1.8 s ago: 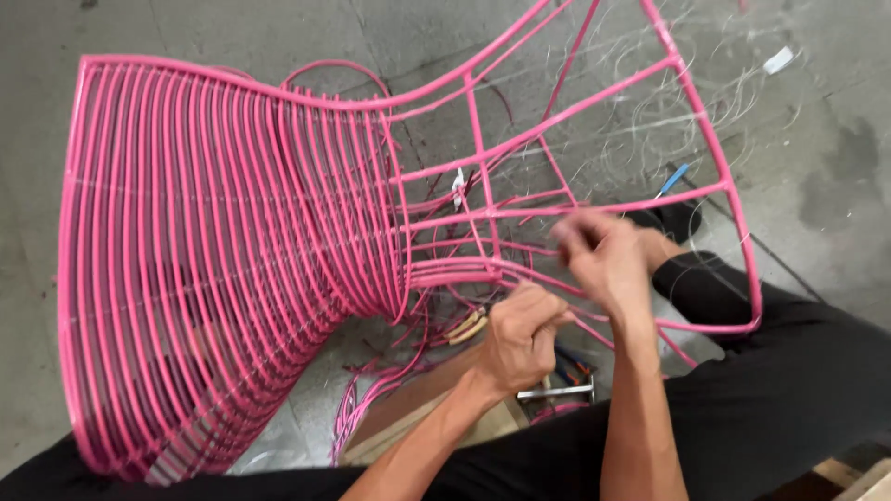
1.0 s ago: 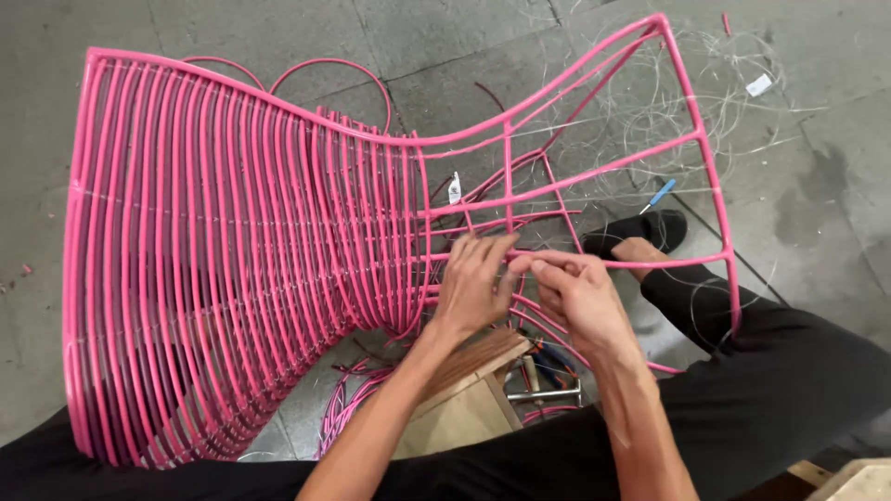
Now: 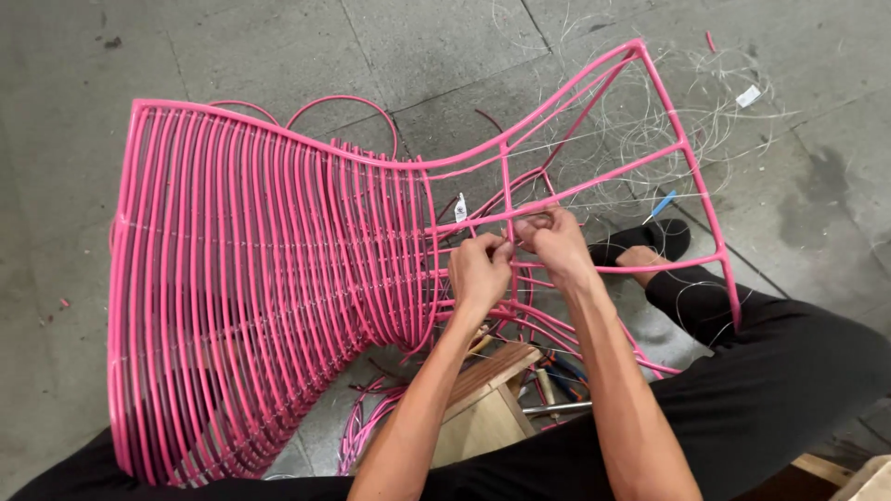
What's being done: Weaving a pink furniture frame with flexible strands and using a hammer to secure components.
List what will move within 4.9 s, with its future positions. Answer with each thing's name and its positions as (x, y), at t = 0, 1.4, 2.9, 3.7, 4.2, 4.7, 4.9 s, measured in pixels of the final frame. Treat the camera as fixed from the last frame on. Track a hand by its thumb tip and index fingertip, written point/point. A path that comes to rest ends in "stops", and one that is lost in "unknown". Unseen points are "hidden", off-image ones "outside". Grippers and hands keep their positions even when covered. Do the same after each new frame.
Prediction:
pink woven chair frame: (418, 262) (403, 261) (364, 192) (314, 243) (367, 271) (342, 244) (345, 247)
steel hammer: (560, 408) (560, 408) (560, 408) (560, 408) (560, 408) (570, 392) (575, 384)
left hand: (506, 249)/(505, 241) (115, 278)/(94, 265) (104, 218)/(120, 233) (381, 246)/(365, 245) (386, 294)/(383, 299) (401, 297)/(382, 291) (404, 298)/(389, 288)
right hand: (519, 224)/(519, 213) (706, 204)/(703, 218) (643, 48)/(647, 48) (425, 350)/(425, 344) (587, 379)/(589, 369) (548, 416)/(537, 400) (559, 417)/(565, 411)

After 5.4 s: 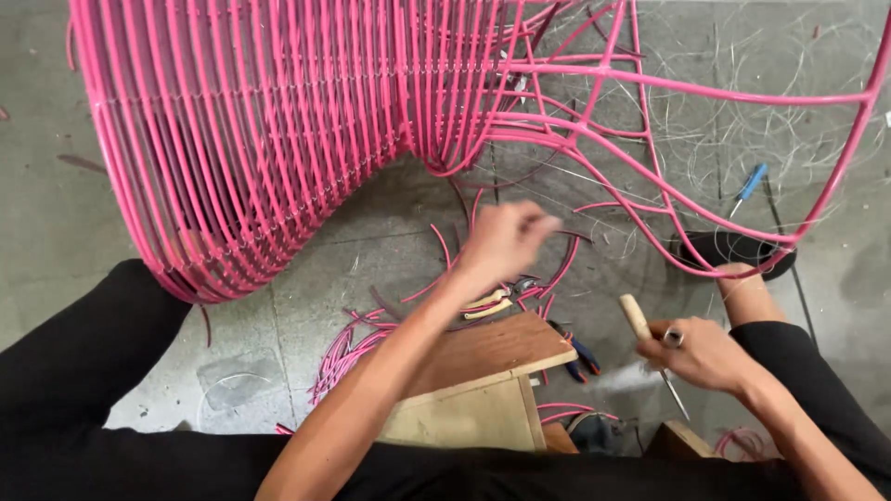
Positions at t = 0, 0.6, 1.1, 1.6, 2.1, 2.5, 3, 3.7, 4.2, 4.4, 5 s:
steel hammer: (672, 338) (673, 193) (700, 94) (484, 216) (487, 180) (491, 168) (513, 189) (494, 196) (477, 222) (508, 197) (504, 187)
awl with a cream handle: (650, 348) (522, 205) (497, 164) (498, 142) (499, 144) (497, 139) (500, 125) (501, 150) (497, 149) (490, 132) (497, 144)
left hand: (557, 223)/(548, 222) (462, 197)/(477, 208) (519, 232)/(523, 197) (511, 165)/(518, 150) (507, 170)/(519, 162) (505, 169)/(521, 166) (503, 172)/(518, 158) (507, 173)/(516, 173) (505, 173)/(517, 186) (503, 183)/(514, 185) (504, 173)/(517, 179)
right hand: (642, 343)/(654, 359) (627, 203)/(617, 228) (684, 177)/(674, 142) (519, 260)/(536, 251) (524, 222)/(546, 221) (527, 212)/(551, 214) (537, 228)/(564, 238) (545, 244)/(540, 239) (526, 263)/(510, 229) (544, 238)/(540, 213) (545, 231)/(540, 199)

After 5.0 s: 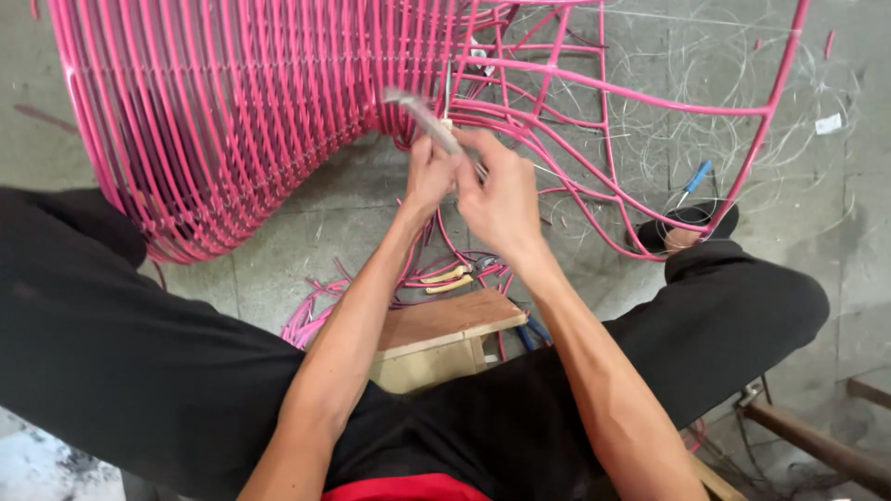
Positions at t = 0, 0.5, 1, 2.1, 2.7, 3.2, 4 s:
steel hammer: (432, 125) (436, 132) (425, 127) (452, 116) (428, 132) (432, 128) (436, 131)
awl with a cream handle: (447, 114) (449, 113) (450, 118) (458, 92) (454, 107) (456, 106) (455, 100)
left hand: (446, 132)/(458, 141) (458, 144)/(463, 142) (447, 130)/(460, 135) (451, 118)/(469, 134) (451, 118)/(468, 135) (452, 113)/(472, 131) (451, 109)/(471, 127)

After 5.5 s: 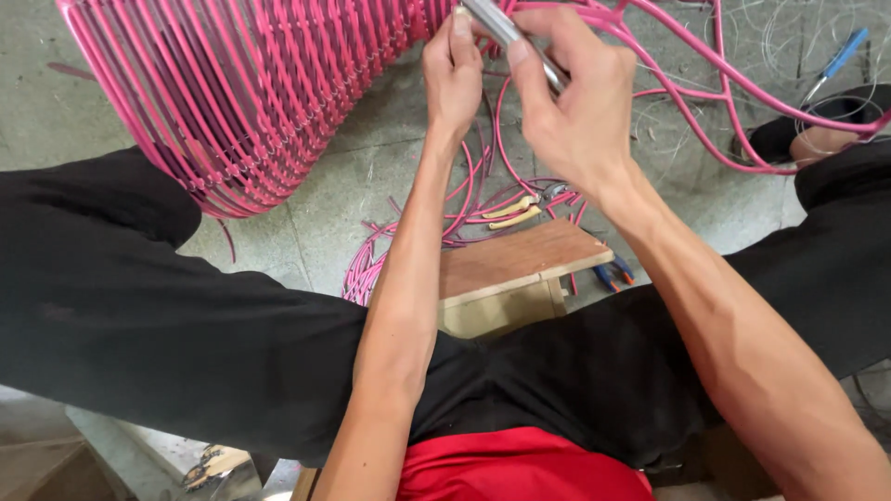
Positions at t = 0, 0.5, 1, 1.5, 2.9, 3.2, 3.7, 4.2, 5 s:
steel hammer: (504, 31) (440, 35) (475, 22) (436, 18) (462, 43) (427, 67) (438, 47) outside (514, 8)
awl with a cream handle: (459, 13) (463, 6) outside outside (450, 2) (451, 14) (445, 8) (444, 7) (445, 15)
left hand: (463, 17)/(485, 33) (466, 17)/(489, 32) (460, 15)/(482, 36) (471, 14)/(486, 27) (443, 22)/(477, 38) (446, 21)/(479, 42) (446, 23)/(474, 46) (440, 14)/(477, 37) (442, 19)/(468, 60)
right hand: (527, 49)/(520, 32) (502, 68)/(500, 43) (509, 58)/(514, 45) (511, 57)/(507, 40) (495, 69)/(500, 61) (486, 95)/(488, 84) (492, 74)/(495, 73) (528, 38)/(511, 62) (504, 74)/(494, 91)

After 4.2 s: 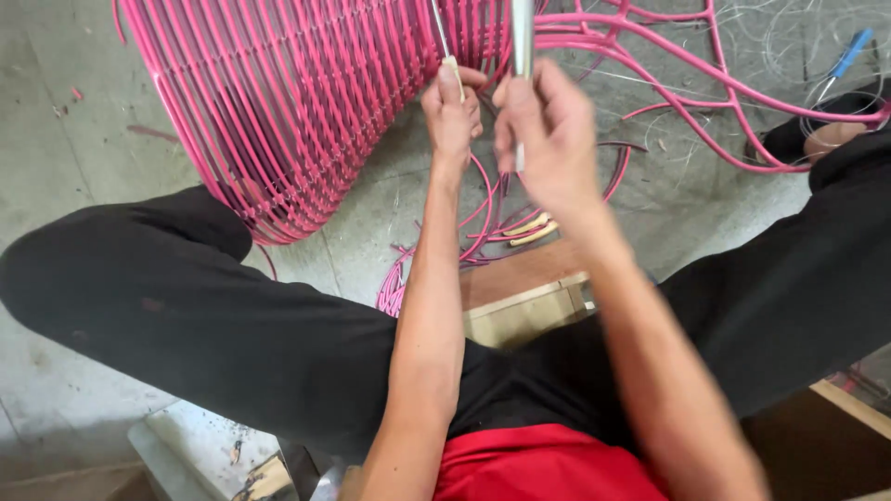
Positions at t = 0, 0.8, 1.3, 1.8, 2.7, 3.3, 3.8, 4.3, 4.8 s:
steel hammer: (522, 45) (507, 54) (581, 55) (521, 73) (460, 59) (432, 91) (441, 82) (431, 82) (444, 62)
awl with a cream handle: (448, 58) (450, 65) (446, 64) (441, 66) (439, 66) (443, 70) (436, 52) (436, 66) (436, 76)
left hand: (445, 64)/(480, 80) (447, 69)/(473, 101) (441, 75)/(464, 103) (433, 75)/(460, 104) (431, 75)/(460, 104) (440, 74)/(463, 107) (435, 77)/(458, 103) (425, 79)/(452, 104) (433, 81)/(452, 102)
right hand: (513, 82)/(502, 103) (503, 111)/(496, 127) (547, 107)/(521, 121) (516, 119)/(495, 139) (464, 113)/(466, 111) (463, 122)/(459, 107) (467, 120)/(461, 111) (466, 119)/(455, 102) (477, 101)/(472, 89)

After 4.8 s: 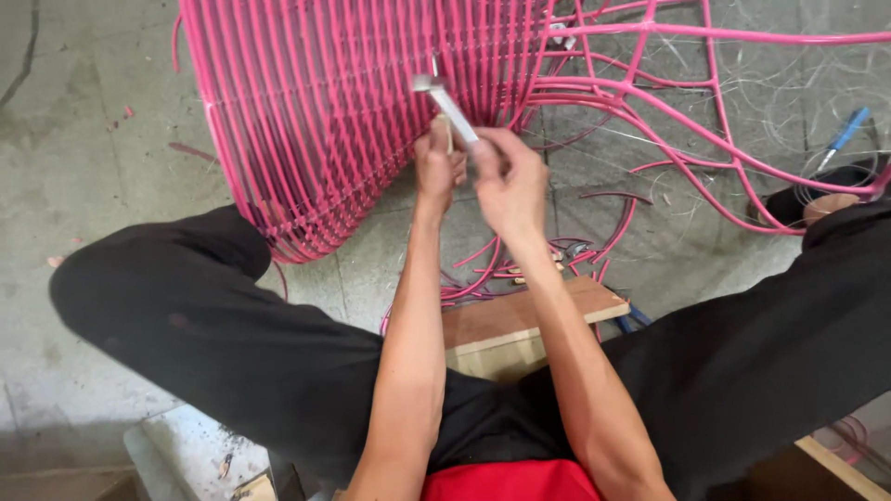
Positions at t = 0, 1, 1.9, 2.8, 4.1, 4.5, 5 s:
steel hammer: (451, 111) (405, 183) (406, 178) (418, 147) (400, 150) (400, 146) (460, 119)
left hand: (442, 126)/(458, 146) (431, 128)/(458, 153) (429, 129)/(460, 153) (429, 131)/(451, 153) (431, 122)/(461, 149) (434, 126)/(461, 155) (447, 135)/(469, 161)
right hand: (479, 146)/(475, 135) (451, 206)/(434, 183) (463, 197)/(451, 180) (455, 173)/(451, 165) (442, 176)/(440, 167) (449, 175)/(448, 164) (484, 161)/(483, 157)

